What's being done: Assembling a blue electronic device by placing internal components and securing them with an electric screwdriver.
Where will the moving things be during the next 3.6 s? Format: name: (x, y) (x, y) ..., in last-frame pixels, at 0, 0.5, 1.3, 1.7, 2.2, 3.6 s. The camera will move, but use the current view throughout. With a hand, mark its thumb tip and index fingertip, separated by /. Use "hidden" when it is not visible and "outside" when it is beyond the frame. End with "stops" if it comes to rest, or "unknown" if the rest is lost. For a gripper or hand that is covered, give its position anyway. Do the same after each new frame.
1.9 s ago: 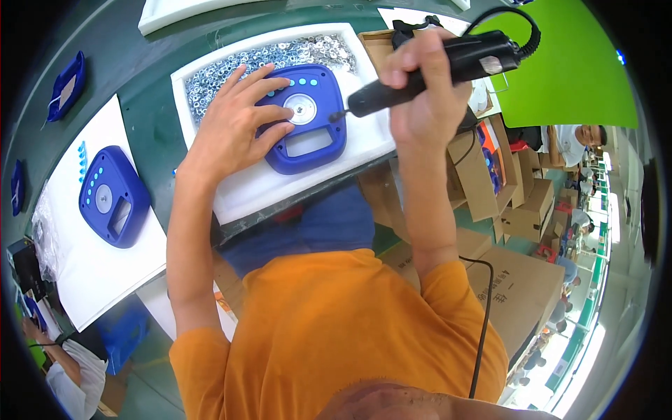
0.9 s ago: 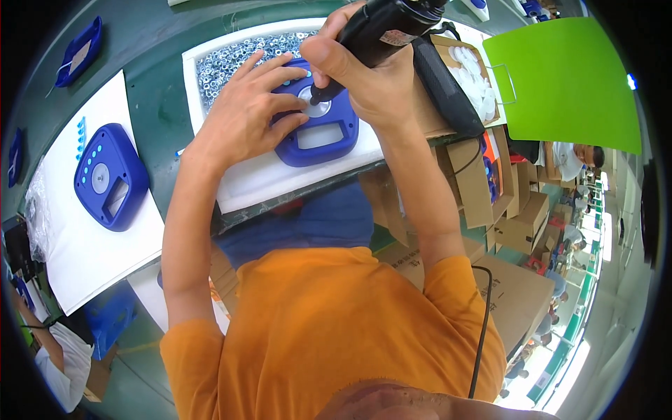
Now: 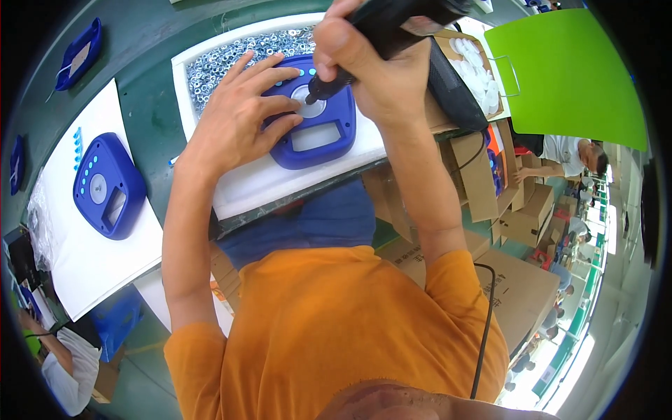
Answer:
black electric screwdriver: (378, 31) (368, 36) (435, 36) (393, 48) (406, 43) (406, 43)
blue device housing: (313, 115) (313, 116) (313, 110) (322, 108) outside outside
blue device housing: (79, 56) (79, 56) (79, 56) (79, 56) (79, 56) (113, 20)
left hand: (293, 117)/(294, 106) (292, 118)/(293, 107) (293, 115)/(293, 105) (283, 115)/(290, 104) (283, 143)/(290, 127) (110, 43)/(111, 40)
right hand: (313, 32)/(326, 24) (290, 54)/(302, 47) outside/(452, 1) (384, 26)/(407, 31) (368, 43)/(367, 49) (336, 59)/(339, 62)

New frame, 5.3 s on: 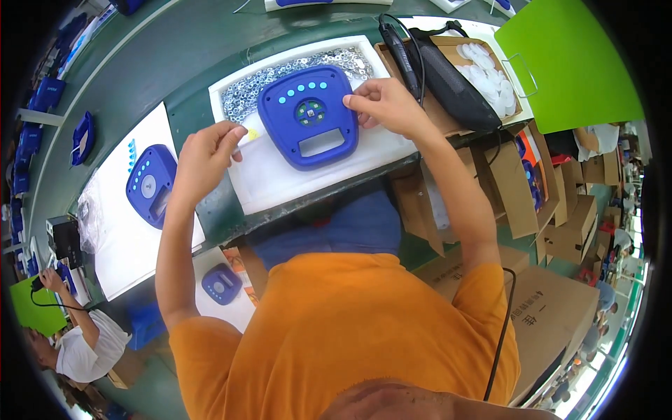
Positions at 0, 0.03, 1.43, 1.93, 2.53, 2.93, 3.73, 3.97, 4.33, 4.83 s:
translucent plastic disc: hidden hidden hidden (403, 69) (312, 121) stops
left hand: (242, 129)/(241, 137) (242, 131)/(241, 138) (253, 81)/(254, 81) (282, 98)/(281, 97) (287, 100)/(289, 99) (281, 99)/(282, 97) (292, 105)/(294, 101) (296, 107)/(297, 104) (302, 114)/(304, 110) (307, 125)/(312, 120)
right hand: (344, 95)/(349, 99) (343, 98)/(350, 103) (462, 78)/(454, 62) (413, 73)/(414, 65) (327, 142)/(318, 130) (371, 81)/(372, 77) (343, 96)/(347, 92) (329, 123)/(331, 118) (328, 129)/(325, 123) (348, 115)/(352, 110)

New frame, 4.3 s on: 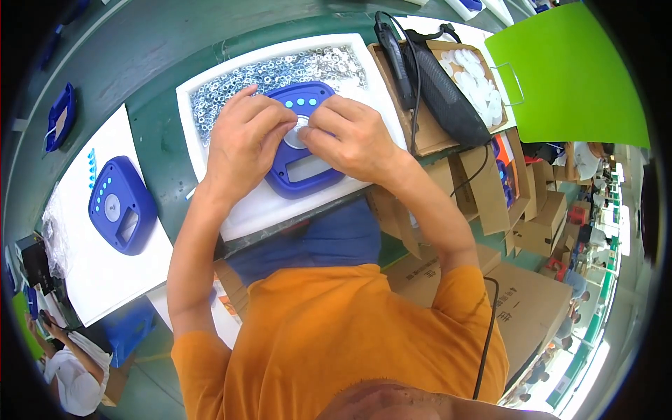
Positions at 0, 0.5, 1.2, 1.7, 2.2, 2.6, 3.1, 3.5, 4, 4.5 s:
black electric screwdriver: (395, 63) (395, 63) (395, 63) (395, 63) (395, 63) (395, 63) (395, 54) (478, 67) (353, 99) (255, 130)
left hand: (286, 122)/(289, 119) (290, 135)/(298, 130) (262, 141)/(285, 130) (264, 143)/(283, 133) (264, 144)/(282, 135) (262, 147)/(281, 137) (269, 138)/(286, 136) (264, 137)/(286, 133) (267, 137)/(287, 134) (273, 135)/(287, 135)
right hand: (313, 139)/(311, 133) (339, 125)/(345, 121) (306, 181)/(307, 152) (303, 187)/(305, 151) (305, 184)/(306, 149) (309, 174)/(309, 143) (388, 64)/(405, 55) (470, 46)/(463, 34) (338, 59)/(348, 40) (287, 92)/(304, 60)

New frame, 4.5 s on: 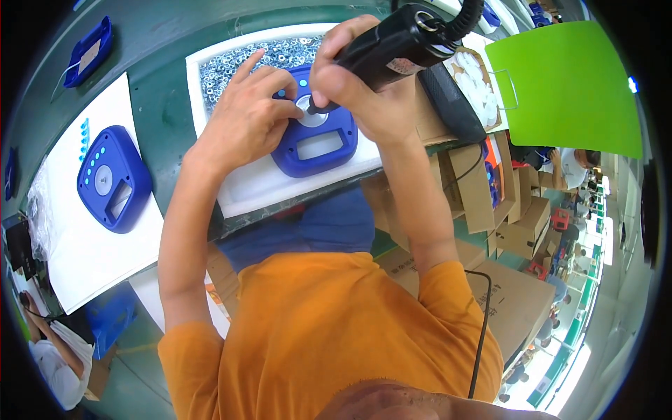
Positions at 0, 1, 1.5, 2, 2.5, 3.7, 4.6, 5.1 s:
black electric screwdriver: (380, 55) (373, 43) (428, 56) (409, 58) stops
blue device housing: (314, 121) (319, 122) (320, 118) (331, 116) (335, 120) outside stops
blue device housing: (88, 52) (88, 52) (88, 52) (88, 52) (88, 52) (129, 24) (267, 75) (313, 91)
translucent plastic disc: (312, 111) (321, 110) (327, 107) (347, 106) (358, 116) outside stops
left hand: (281, 114)/(295, 115) (278, 113)/(294, 114) (274, 112)/(293, 113) (267, 114)/(286, 111) (300, 177)/(289, 161) (116, 49)/(114, 46) (188, 9)/(196, 34) (207, 102)/(213, 110)
right hand: (319, 64)/(337, 38) (308, 54)/(314, 44) (413, 29)/(424, 39) (375, 51)/(389, 52) (361, 71)/(364, 72) (352, 78)/(354, 80) (314, 66)/(320, 29) (350, 75)/(348, 77)

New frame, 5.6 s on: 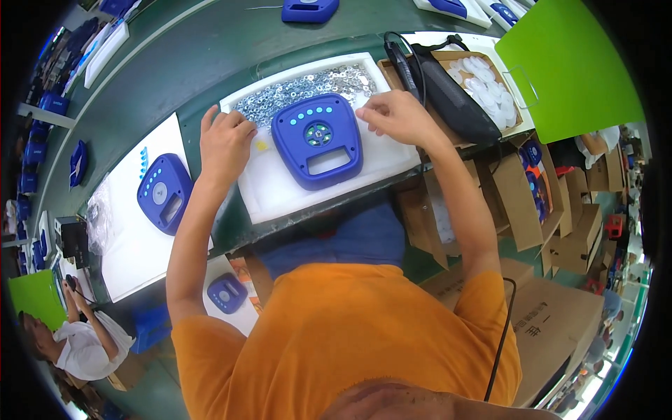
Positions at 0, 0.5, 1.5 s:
left hand: (251, 130)/(253, 128) (249, 128)/(249, 126) (285, 104)/(285, 103)
right hand: (357, 114)/(367, 118) (437, 66)/(434, 71) (429, 69)/(432, 66)

